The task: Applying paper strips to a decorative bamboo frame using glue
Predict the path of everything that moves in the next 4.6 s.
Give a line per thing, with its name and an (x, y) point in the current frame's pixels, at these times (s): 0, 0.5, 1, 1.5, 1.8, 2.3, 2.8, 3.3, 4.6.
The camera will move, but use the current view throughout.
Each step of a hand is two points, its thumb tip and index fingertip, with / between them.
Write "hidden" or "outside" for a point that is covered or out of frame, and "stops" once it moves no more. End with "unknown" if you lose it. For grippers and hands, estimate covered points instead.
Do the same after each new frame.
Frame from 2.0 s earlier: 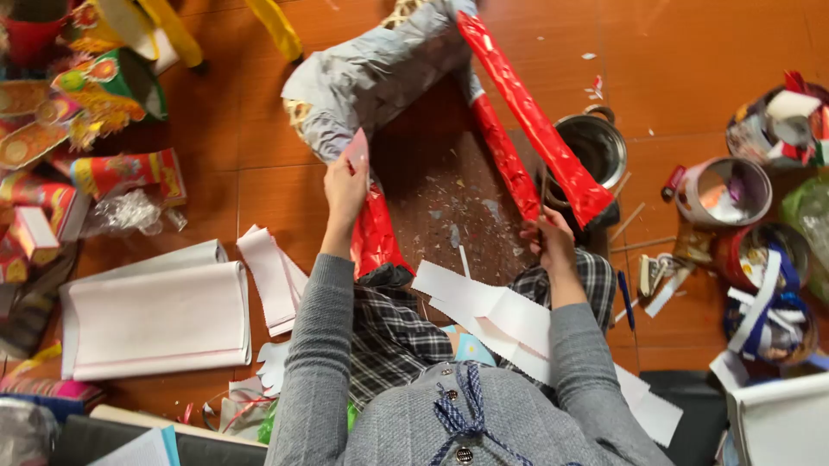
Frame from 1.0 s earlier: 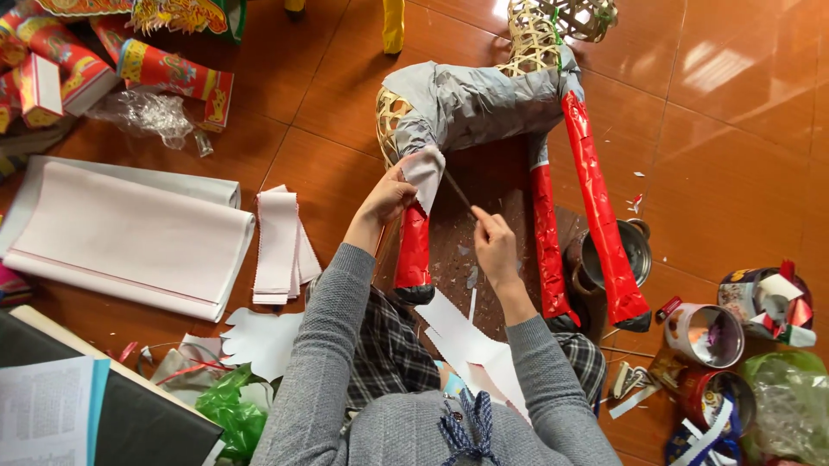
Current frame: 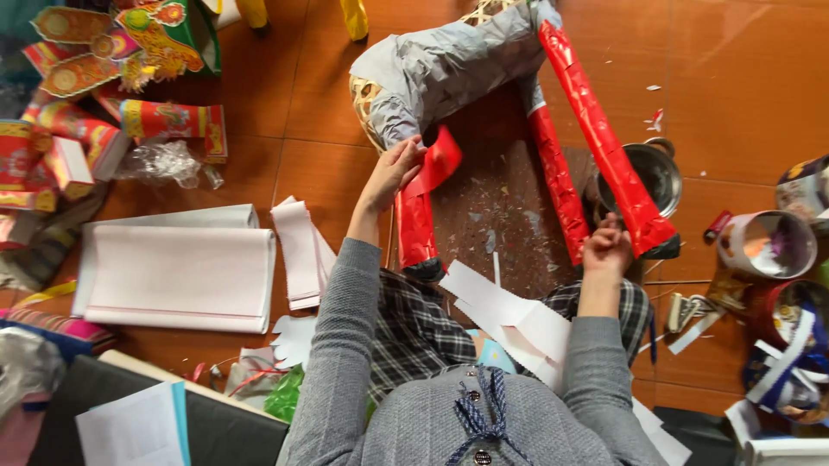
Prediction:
short red paper piece with white back: (437, 160) (439, 165) (436, 170) (416, 171) (408, 177) (402, 164) stops
left hand: (414, 142)/(419, 136) (407, 139)/(418, 139) (439, 182)/(405, 167) (434, 186)/(405, 172) (428, 190)/(386, 169) (401, 236)/(432, 237) (401, 241)/(425, 244) stops
right hand: (625, 227)/(615, 211) (428, 174)/(438, 185) (437, 179)/(443, 187) (413, 160)/(421, 162) (399, 146)/(405, 166) (398, 137)/(387, 157) (397, 135)/(392, 161) stops

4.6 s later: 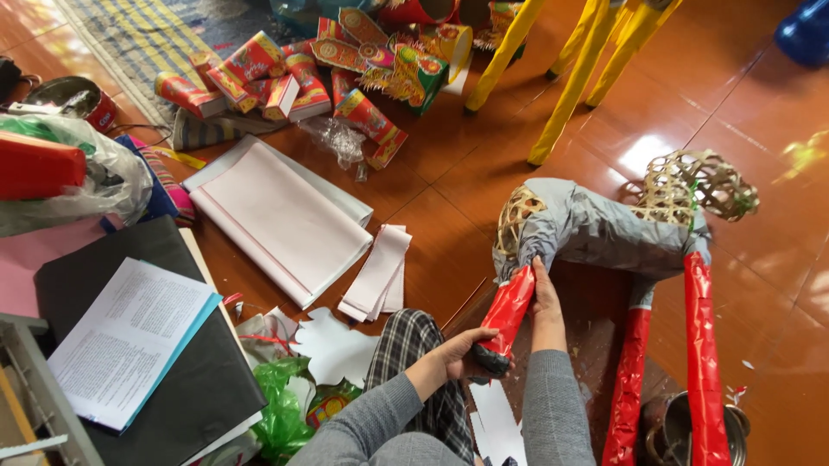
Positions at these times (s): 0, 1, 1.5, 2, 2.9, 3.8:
bamboo horse frame with red legs: (606, 230) (625, 242) (647, 225) (673, 139) (637, 178) (623, 164)
left hand: (500, 332)/(511, 352) (464, 307)/(473, 305) (519, 317)/(524, 314) (539, 323)/(542, 275) (522, 294)/(511, 241) (455, 320)/(456, 312)
right hand: (535, 253)/(515, 271) (556, 324)/(514, 315) (624, 325)/(591, 314) (701, 423)/(647, 322) (583, 358)/(585, 311) (528, 415)/(540, 387)

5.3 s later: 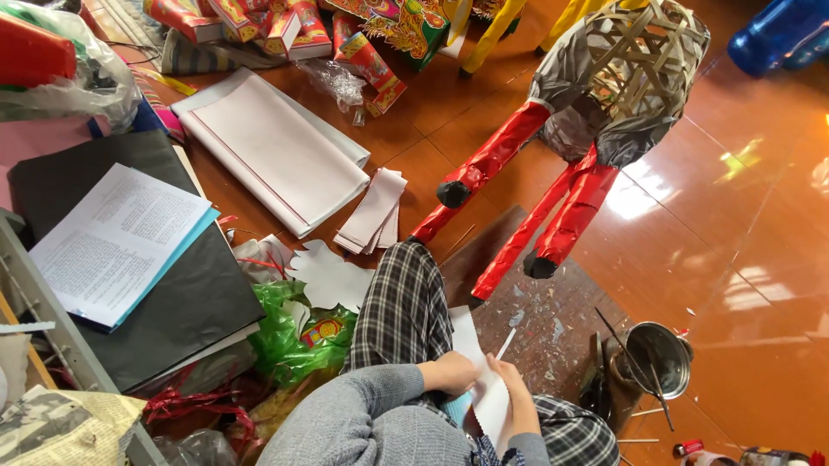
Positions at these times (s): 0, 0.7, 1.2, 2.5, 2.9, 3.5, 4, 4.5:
long serrated paper strip, white with red back: (486, 382) (492, 378) (492, 357) (457, 335) (467, 343) (462, 349) (459, 353) (466, 341)
left hand: (476, 386)/(467, 379) (476, 388)/(468, 382) (475, 325)/(478, 327) (465, 314)/(470, 313) (464, 319)/(477, 313) (461, 291)/(473, 287) (461, 307)/(472, 293) (472, 306)/(474, 301)
right hand: (486, 354)/(483, 373) (496, 362)/(493, 353) (495, 332)/(491, 322) (477, 296)/(472, 297) (504, 304)/(503, 304) (465, 316)/(468, 315) (462, 308)/(478, 294) (474, 304)/(492, 283)

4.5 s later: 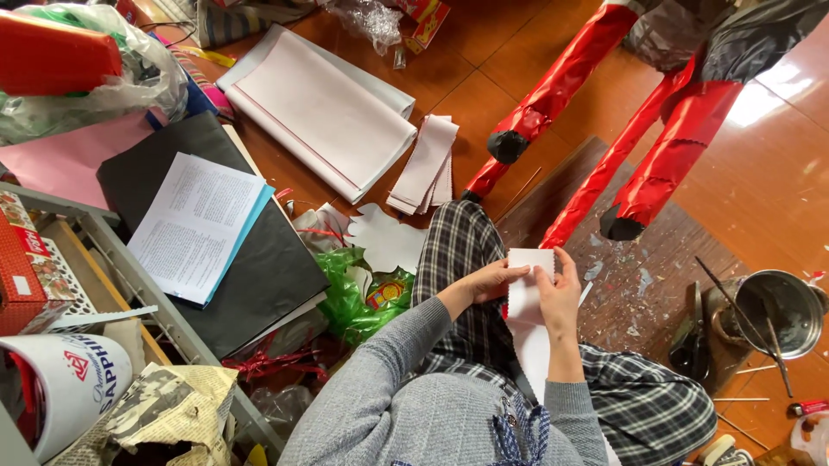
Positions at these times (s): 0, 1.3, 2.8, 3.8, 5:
long serrated paper strip, white with red back: (528, 311) (416, 231) (521, 237) (512, 238) (569, 301)
left hand: (535, 268)/(538, 260) (313, 159)/(328, 142) (550, 189)/(541, 193) (528, 214)/(540, 215) (622, 248)/(664, 181)
right hand: (537, 269)/(558, 244) (529, 289)/(523, 290) (555, 181)/(562, 197) (538, 205)/(544, 211) (624, 259)/(643, 225)

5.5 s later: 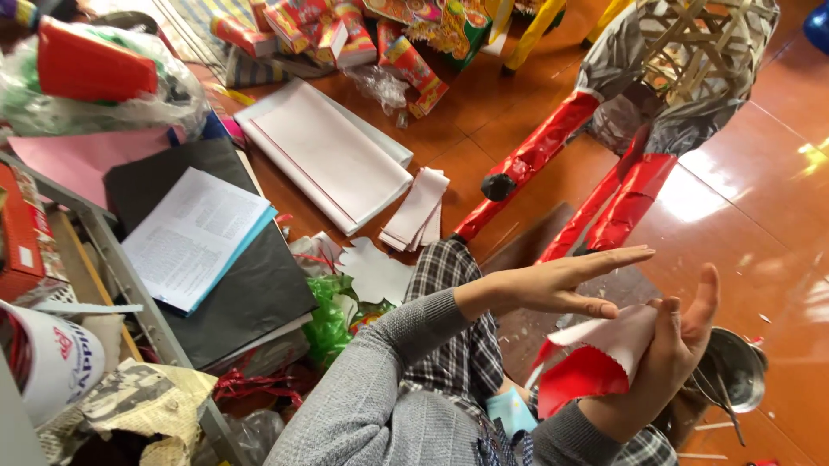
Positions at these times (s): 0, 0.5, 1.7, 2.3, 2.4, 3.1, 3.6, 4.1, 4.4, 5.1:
long serrated paper strip, white with red back: (598, 356) (490, 320) (488, 352) (497, 362) (501, 364) (546, 319) (591, 341) (582, 317) (630, 332) (573, 326)
left hand: (609, 312)/(645, 249) (466, 258)/(485, 232) (501, 322)/(503, 319) (499, 336)/(476, 328) (501, 332)/(486, 331) (546, 308)/(542, 313) (588, 319)/(578, 324) (576, 294)/(576, 299) (615, 317)/(617, 306) (522, 356)/(525, 352)
right hand: (665, 290)/(709, 266) (478, 278)/(469, 237) (512, 311)/(505, 324) (528, 328)/(527, 339) (535, 328)/(532, 336) (602, 324)/(590, 315) (563, 359)/(577, 338) (568, 355)/(581, 361) (573, 336)/(594, 320) (669, 372)/(683, 374)

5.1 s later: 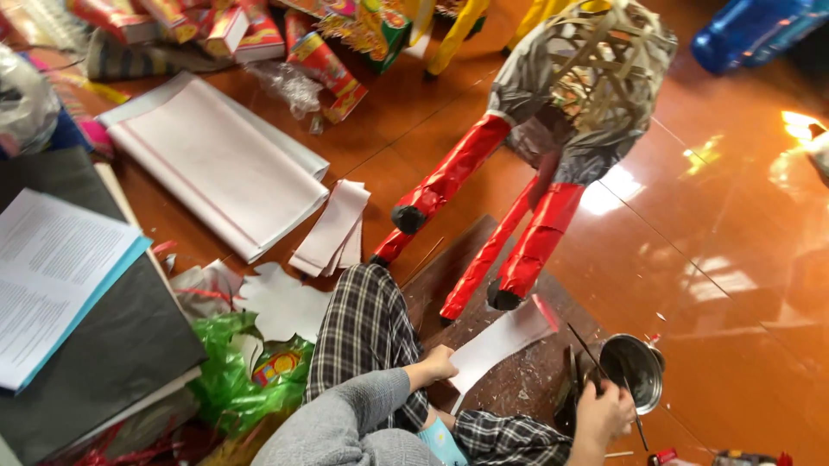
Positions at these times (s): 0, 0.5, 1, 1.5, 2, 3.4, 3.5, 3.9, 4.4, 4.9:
thin glue stick: (592, 357) (592, 357) (592, 357) (592, 357) (592, 357) (581, 362) (579, 370) (552, 369) (596, 373) (603, 374)
left hand: (454, 374)/(457, 370) (455, 361)/(462, 352) (450, 372)/(459, 351) (447, 376)/(454, 355) (441, 364)/(445, 345) (442, 366)/(445, 347) (443, 365)/(446, 347) (439, 358)/(443, 344) stops
right hand: (590, 381)/(602, 381) (581, 404)/(579, 407) (597, 420)/(624, 421) (592, 421)/(623, 421) (586, 407)/(615, 408) (556, 373)/(597, 364) (554, 379)/(596, 371) (529, 378)/(553, 358) (593, 366)/(602, 363) (602, 396)/(588, 381)

